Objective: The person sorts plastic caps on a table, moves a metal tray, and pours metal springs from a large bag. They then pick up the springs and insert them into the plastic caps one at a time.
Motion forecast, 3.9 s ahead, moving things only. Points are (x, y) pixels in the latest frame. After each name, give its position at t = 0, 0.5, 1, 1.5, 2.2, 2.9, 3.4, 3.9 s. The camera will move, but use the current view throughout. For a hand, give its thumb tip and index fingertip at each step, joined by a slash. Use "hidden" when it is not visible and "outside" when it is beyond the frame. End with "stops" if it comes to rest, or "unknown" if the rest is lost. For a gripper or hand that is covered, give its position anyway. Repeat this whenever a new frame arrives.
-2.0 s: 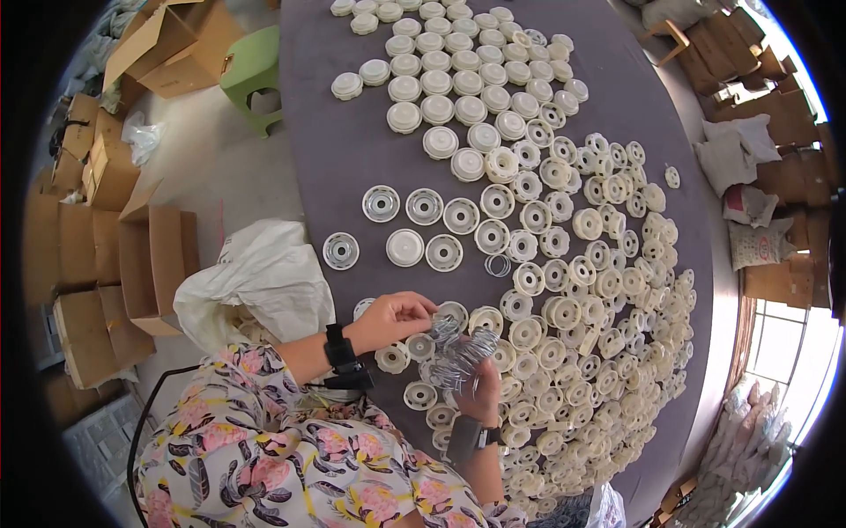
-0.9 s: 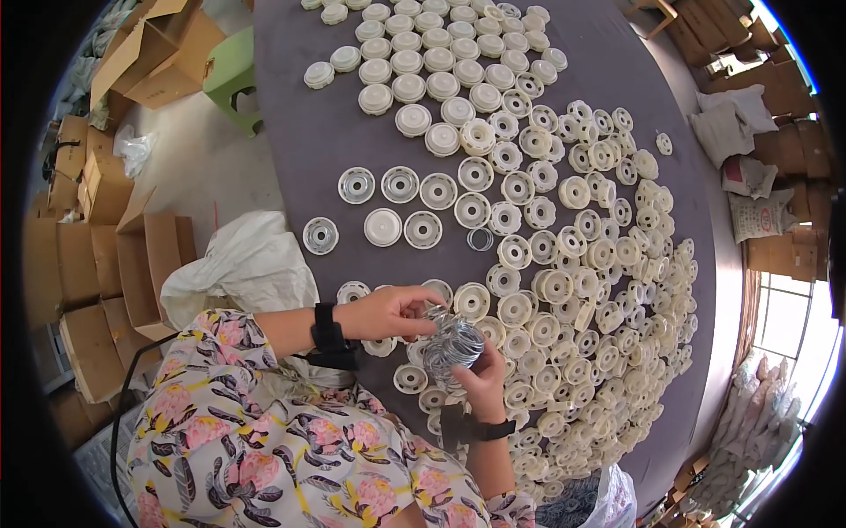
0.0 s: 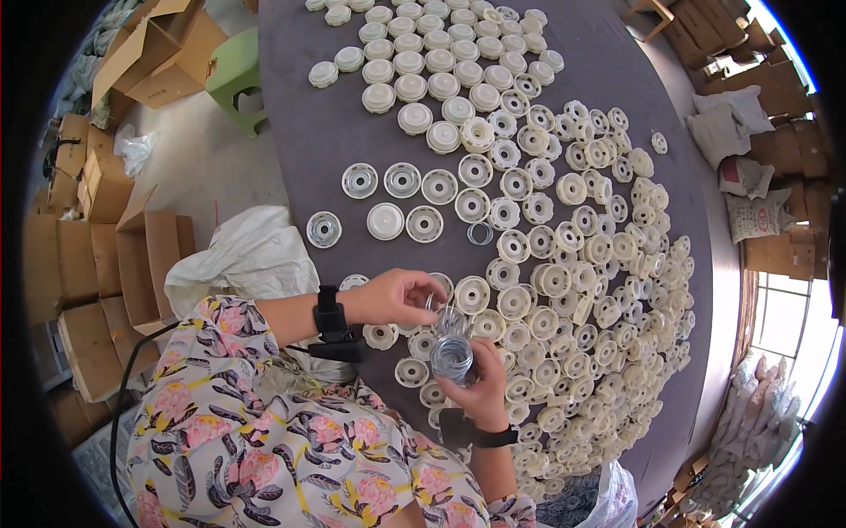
bunch of metal springs: (451, 352) (470, 347) (430, 317) (437, 319) (446, 316) (452, 316) (450, 320) (461, 321)
left hand: (429, 317)/(444, 297) (430, 269)/(441, 264) (408, 291)/(420, 282) (418, 293)/(426, 298) (433, 322)/(448, 283) (432, 288)/(430, 315) (419, 287)/(431, 303) (436, 292)/(421, 310)
right hand: (436, 378)/(457, 346) (474, 344)/(482, 329) (438, 319)/(446, 308) (442, 336)/(445, 332) (428, 335)/(442, 335) (443, 335)/(462, 338) (437, 342)/(459, 342) (447, 336)/(466, 337)

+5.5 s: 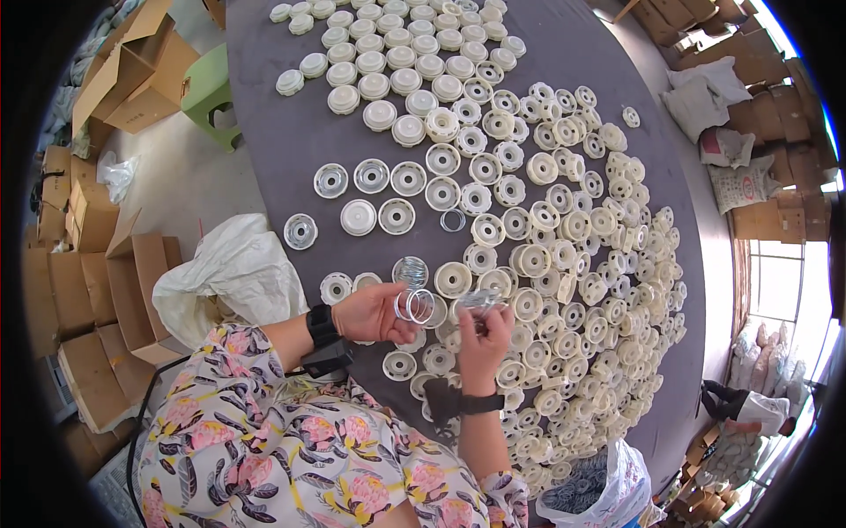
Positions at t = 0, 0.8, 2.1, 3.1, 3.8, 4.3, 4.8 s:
bunch of metal springs: (480, 305) (442, 316) (458, 326) (465, 328) (477, 326) (463, 346) (467, 367)
metal spring: (452, 220) (452, 220) (452, 220) (430, 162) hidden hidden hidden
metal spring: (415, 306) (446, 288) (458, 247) (431, 160) hidden hidden hidden
left hand: (402, 290)/(426, 307) (436, 297)/(446, 277) (449, 257)/(450, 252) (434, 168)/(435, 162) (459, 329)/(469, 305) (462, 365)/(485, 339) (464, 346)/(457, 350)
right hand: (454, 315)/(465, 316) (461, 304)/(459, 295) (484, 308)/(491, 286) (493, 312)/(491, 298) (509, 320)/(495, 301) (496, 343)/(461, 314) (507, 356)/(498, 357)

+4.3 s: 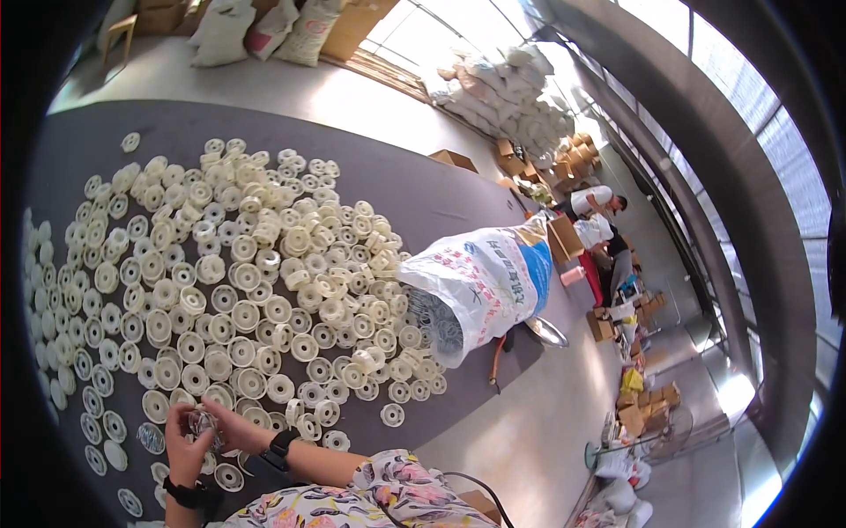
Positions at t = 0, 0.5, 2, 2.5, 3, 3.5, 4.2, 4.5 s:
bunch of metal springs: (202, 425) (220, 429) (262, 391) (252, 390) (241, 385) (213, 403) (236, 429) (229, 430)
metal spring: hidden hidden (142, 389) (205, 327) (93, 335) hidden hidden hidden
left hand: (209, 436)/(192, 408) (202, 424)/(209, 429) (147, 388)/(144, 388) (201, 346)/(201, 326) (90, 332)/(91, 331) (211, 420)/(204, 392) (253, 447)/(232, 422) (250, 445)/(231, 426)
right hand: (208, 394)/(189, 409) (213, 392)/(222, 395) (267, 374)/(251, 382) (251, 398)/(243, 380) (246, 370)/(232, 373) (213, 395)/(210, 393) (237, 399)/(237, 424) (234, 408)/(233, 415)

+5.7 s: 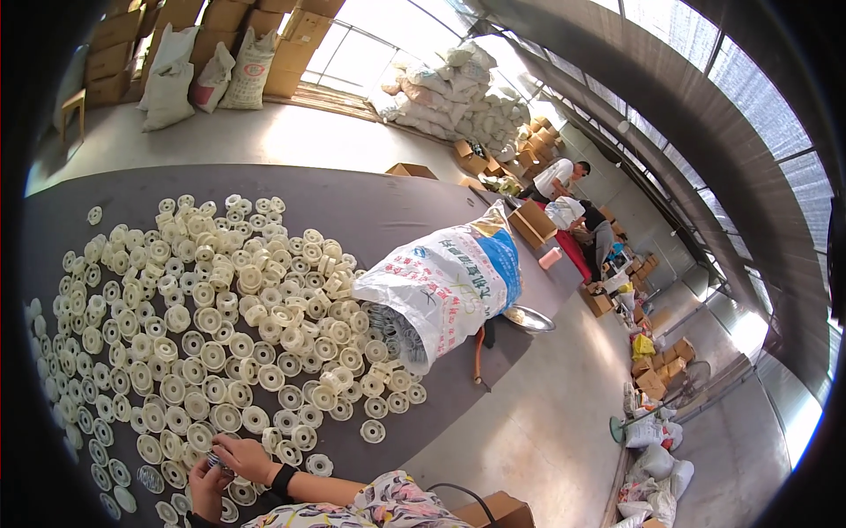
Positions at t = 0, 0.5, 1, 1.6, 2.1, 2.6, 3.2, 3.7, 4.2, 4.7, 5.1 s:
bunch of metal springs: (215, 463) (206, 461) (218, 453) (216, 463) (250, 453) (235, 443) (237, 442) (241, 446) (208, 440) (203, 456) (215, 414)
metal spring: hidden hidden (202, 485) (208, 470) (124, 441) (109, 407) (120, 408) stops
white plastic cap: (103, 429) (103, 429) (103, 429) (103, 429) (103, 429) (103, 429) (104, 433) (105, 420) (119, 438) stops
left hand: (217, 467)/(218, 459) (204, 459)/(205, 456) (186, 466)/(198, 465) (219, 467)/(200, 450) (129, 445)/(122, 440) (120, 411)/(107, 401) (119, 424)/(110, 400) (119, 426)/(100, 411) (168, 452)/(153, 430) (192, 462)/(200, 465) (146, 442)/(152, 449)
right hand: (216, 449)/(214, 440) (212, 459)/(203, 437) (213, 432)/(209, 430) (215, 451)/(201, 464) (246, 436)/(237, 449) (233, 424)/(225, 436) (233, 424)/(226, 435) (237, 428)/(230, 438) (212, 429)/(200, 424) (206, 456)/(198, 441) (213, 417)/(212, 404)

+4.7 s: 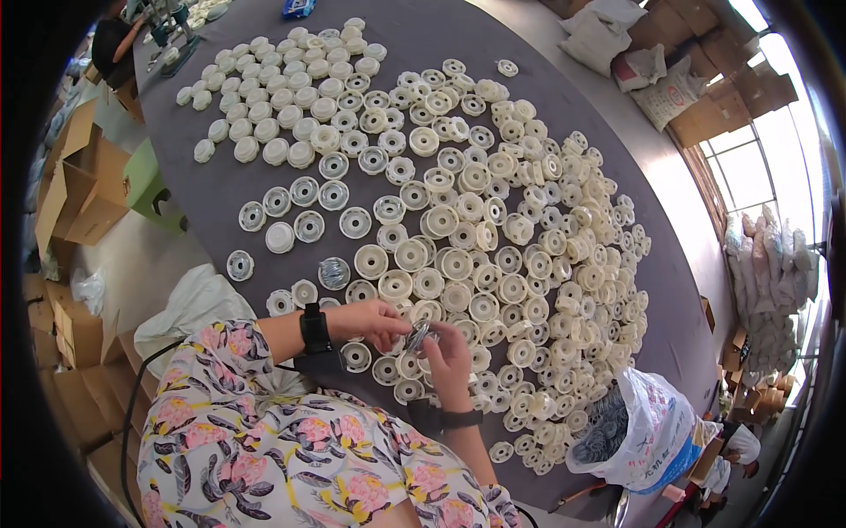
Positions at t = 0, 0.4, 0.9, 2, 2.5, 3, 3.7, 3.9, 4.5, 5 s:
bunch of metal springs: (419, 337) (469, 327) (430, 326) (409, 325) (413, 326) (402, 318) (383, 331) (379, 330) (419, 319) (417, 346)
metal spring: hidden hidden hidden hidden hidden hidden hidden hidden (341, 329) (309, 246)
white plastic cap: (371, 260) (371, 260) (375, 262) (361, 249) (346, 242) (297, 254) (298, 263) stops
left hand: (405, 329)/(403, 333) (385, 263)/(377, 266) (375, 287)/(384, 259) (402, 340)/(417, 307) (341, 262)/(339, 254) (285, 259)/(286, 256) (349, 314)/(358, 294) (376, 348)/(394, 323) (350, 304)/(344, 324) (316, 258)/(307, 235)
right hand: (424, 342)/(432, 324) (466, 327)/(477, 319) (438, 326)/(439, 319) (418, 336)/(420, 319) (410, 334)/(417, 320) (410, 329)/(416, 315) (397, 333)/(396, 323) (394, 336)/(390, 323) (403, 338)/(427, 320) (416, 356)/(428, 341)

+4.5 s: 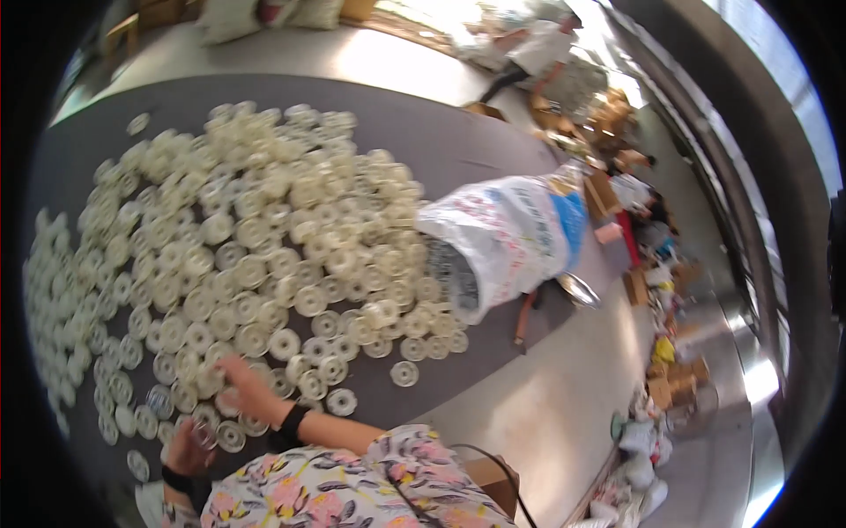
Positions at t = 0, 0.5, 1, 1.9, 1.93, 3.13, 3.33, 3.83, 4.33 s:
bunch of metal springs: (218, 370) (246, 386) (241, 381) (250, 375) (250, 376) (221, 423) (241, 422) (250, 425) (220, 439)
metal spring: (202, 430) (142, 402) (118, 393) (118, 380) (118, 380) hidden hidden hidden hidden
metal spring: hidden hidden hidden hidden hidden (216, 433) (176, 449) (154, 426) (148, 419)
left hand: (187, 409)/(200, 425) (151, 404)/(135, 396) (124, 390)/(111, 386) (133, 392)/(123, 388) (131, 390)/(121, 385) (226, 439)/(207, 412) (186, 448)/(168, 439) (178, 435)/(159, 426) (217, 455)/(199, 444)
right hand: (226, 393)/(221, 364) (251, 393)/(249, 374) (245, 384)/(243, 369) (248, 381)/(247, 366) (249, 381)/(248, 366) (234, 416)/(229, 408) (239, 418)/(236, 413) (248, 417)/(244, 413) (228, 432)/(223, 427)

